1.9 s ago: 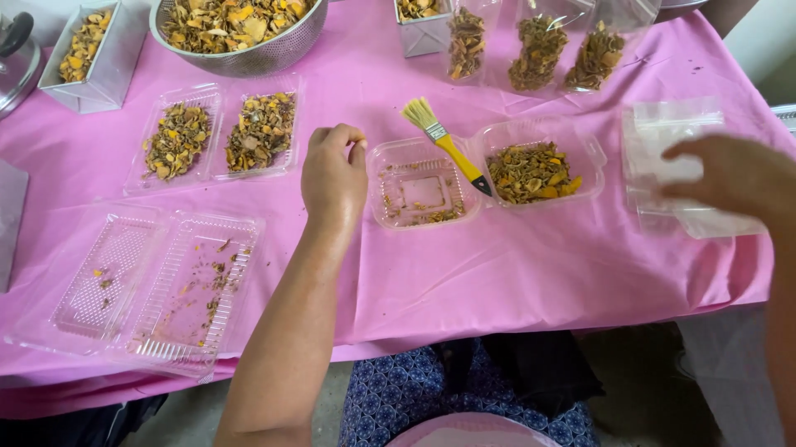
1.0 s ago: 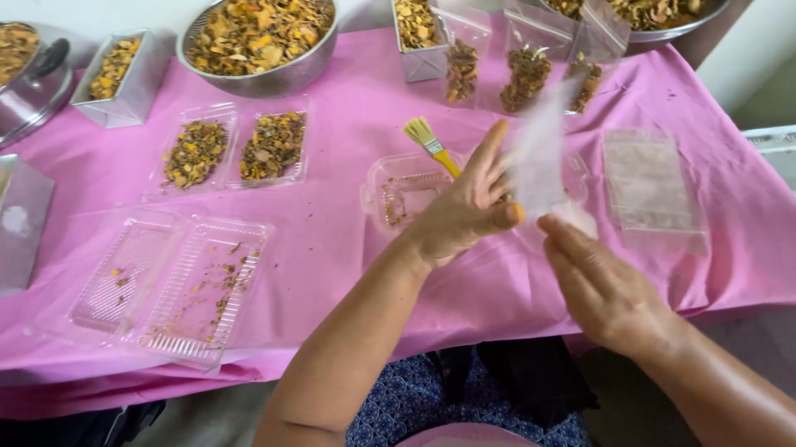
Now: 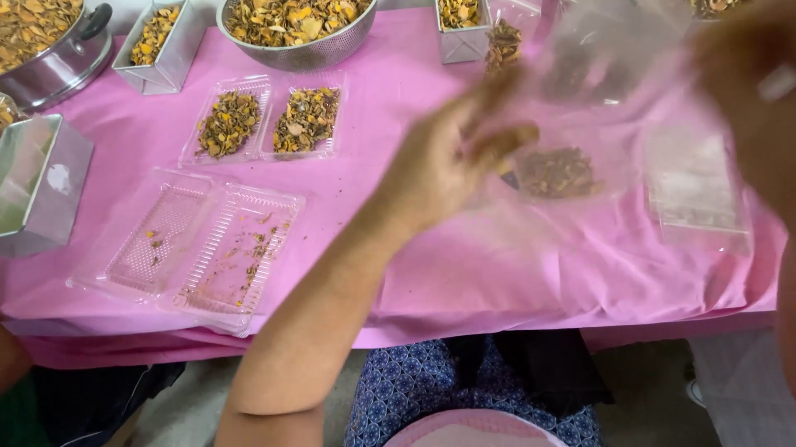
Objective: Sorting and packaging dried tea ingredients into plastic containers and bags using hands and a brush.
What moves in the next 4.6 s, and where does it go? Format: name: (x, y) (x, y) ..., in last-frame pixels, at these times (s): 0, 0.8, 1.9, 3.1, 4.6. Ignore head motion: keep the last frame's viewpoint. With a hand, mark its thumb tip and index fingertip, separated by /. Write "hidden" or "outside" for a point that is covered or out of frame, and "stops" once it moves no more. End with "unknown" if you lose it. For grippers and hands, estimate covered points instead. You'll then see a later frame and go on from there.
clear plastic zip bag: (585, 112) (513, 89) (505, 97) (501, 160) (337, 160)
left hand: (534, 143)/(524, 70) (557, 161)/(471, 2) (551, 210)/(463, 15) (475, 191)/(489, 119) (362, 190)/(292, 101)
right hand: (648, 95)/(649, 90) (519, 110)/(525, 118) (497, 107)/(487, 127) (516, 151)/(505, 123) (503, 144)/(487, 120)

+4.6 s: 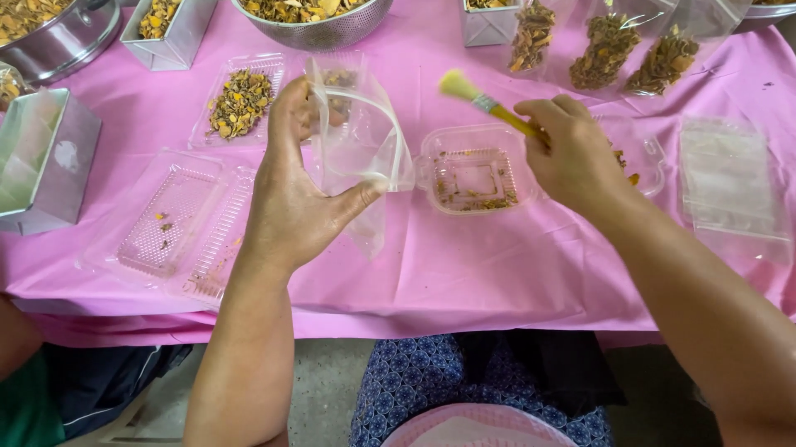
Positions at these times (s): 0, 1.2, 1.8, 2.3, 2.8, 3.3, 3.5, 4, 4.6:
clear plastic zip bag: (358, 149) (380, 142) (375, 147) (376, 148) (381, 151) (428, 155) (452, 163) (457, 160) (431, 170)
yellow-handled brush: (500, 112) (504, 135) stops
left hand: (387, 183)/(316, 85) (407, 174)/(332, 78) (401, 172)/(329, 82) (401, 175)/(329, 81) (402, 179)/(331, 88) (447, 188)/(386, 87) (473, 206)/(425, 96) (479, 215)/(442, 94) (442, 209)/(423, 118)
right hand: (533, 137)/(517, 111) (511, 189)/(488, 194) (509, 193)/(493, 200) (501, 186)/(481, 195) (504, 181)/(497, 186) (599, 139)/(590, 143) (593, 103)/(582, 102) (464, 204)/(460, 205) (487, 186)/(466, 143)

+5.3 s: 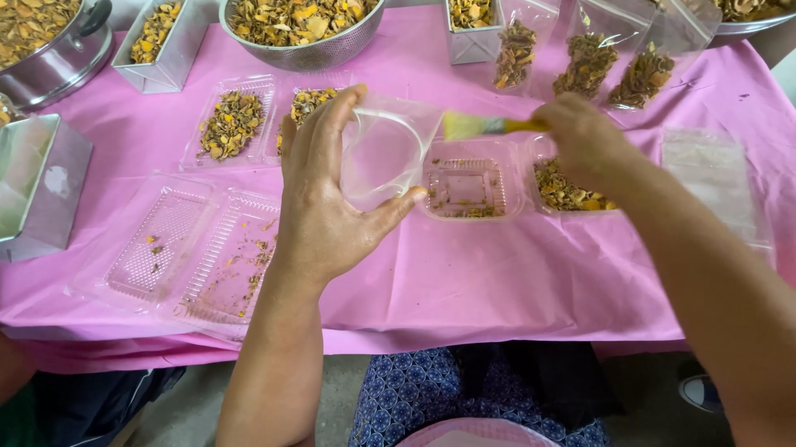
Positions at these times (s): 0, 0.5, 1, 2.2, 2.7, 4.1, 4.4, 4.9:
clear plastic zip bag: (383, 149) (423, 126) (467, 121) (487, 129) (482, 134) (489, 150) (487, 154) (486, 140)
yellow-handled brush: (510, 125) (571, 135) (667, 147) (635, 166) stops
handful of dried tea pieces: hidden hidden hidden hidden hidden (526, 132) (510, 143) hidden
left hand: (424, 193)/(357, 96) (462, 176)/(393, 65) (493, 178)/(447, 60) (500, 175)/(483, 64) (494, 186)/(483, 77) (481, 181)/(487, 96) (492, 180)/(487, 95) (522, 171)/(477, 79)
right hand: (565, 137)/(536, 126) (610, 163)/(595, 159) (707, 163)/(693, 154) (537, 203)/(511, 189) (522, 197)/(495, 181) (515, 147)/(525, 117) (497, 159)/(502, 128) (509, 123)/(493, 119)

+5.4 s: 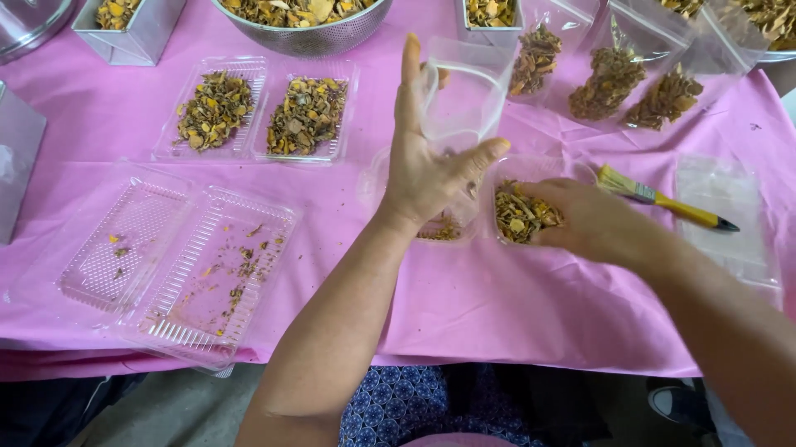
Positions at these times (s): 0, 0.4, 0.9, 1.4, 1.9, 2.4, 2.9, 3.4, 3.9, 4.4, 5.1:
clear plastic zip bag: (460, 112) (429, 103) (493, 136) (504, 162) (506, 168) (504, 168) (499, 163) (437, 112) (425, 96) (493, 150) (501, 186)
handful of dried tea pieces: hidden hidden (536, 204) (571, 160) (546, 154) (531, 159) hidden hidden hidden hidden hidden
handful of dried tea pieces: hidden hidden hidden hidden hidden hidden hidden hidden hidden (527, 213) (545, 181)
left hand: (500, 152)/(411, 47) (440, 105)/(393, 38) (515, 175)/(487, 82) (517, 200)/(510, 113) (512, 197)/(514, 100) (512, 197)/(512, 97) (526, 199)/(499, 94) (472, 123)/(375, 43) (472, 122)/(343, 29) (502, 193)/(486, 89) (515, 221)/(516, 131)
right hand: (536, 236)/(513, 182) (525, 237)/(505, 209) (544, 210)/(525, 192) (577, 165)/(576, 142) (531, 174)/(544, 140) (546, 181)/(542, 126) (536, 154)/(533, 128) (527, 235)/(496, 196) (524, 242)/(486, 214) (534, 224)/(513, 206) (542, 194)/(528, 171)

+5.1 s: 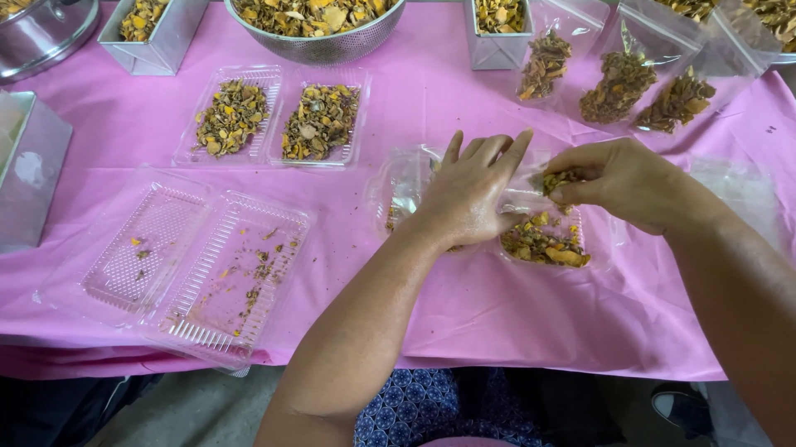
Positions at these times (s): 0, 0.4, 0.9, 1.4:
clear plastic zip bag: (512, 189) (512, 189) (460, 126) (464, 118)
handful of dried tea pieces: (557, 184) (527, 182) hidden hidden
left hand: (526, 224)/(528, 134) (531, 220)/(527, 123) (492, 138)/(414, 50) (503, 142)/(401, 46)
right hand: (554, 197)/(540, 174) (541, 182)/(530, 170) (606, 115)/(590, 113) (534, 247)/(509, 207)

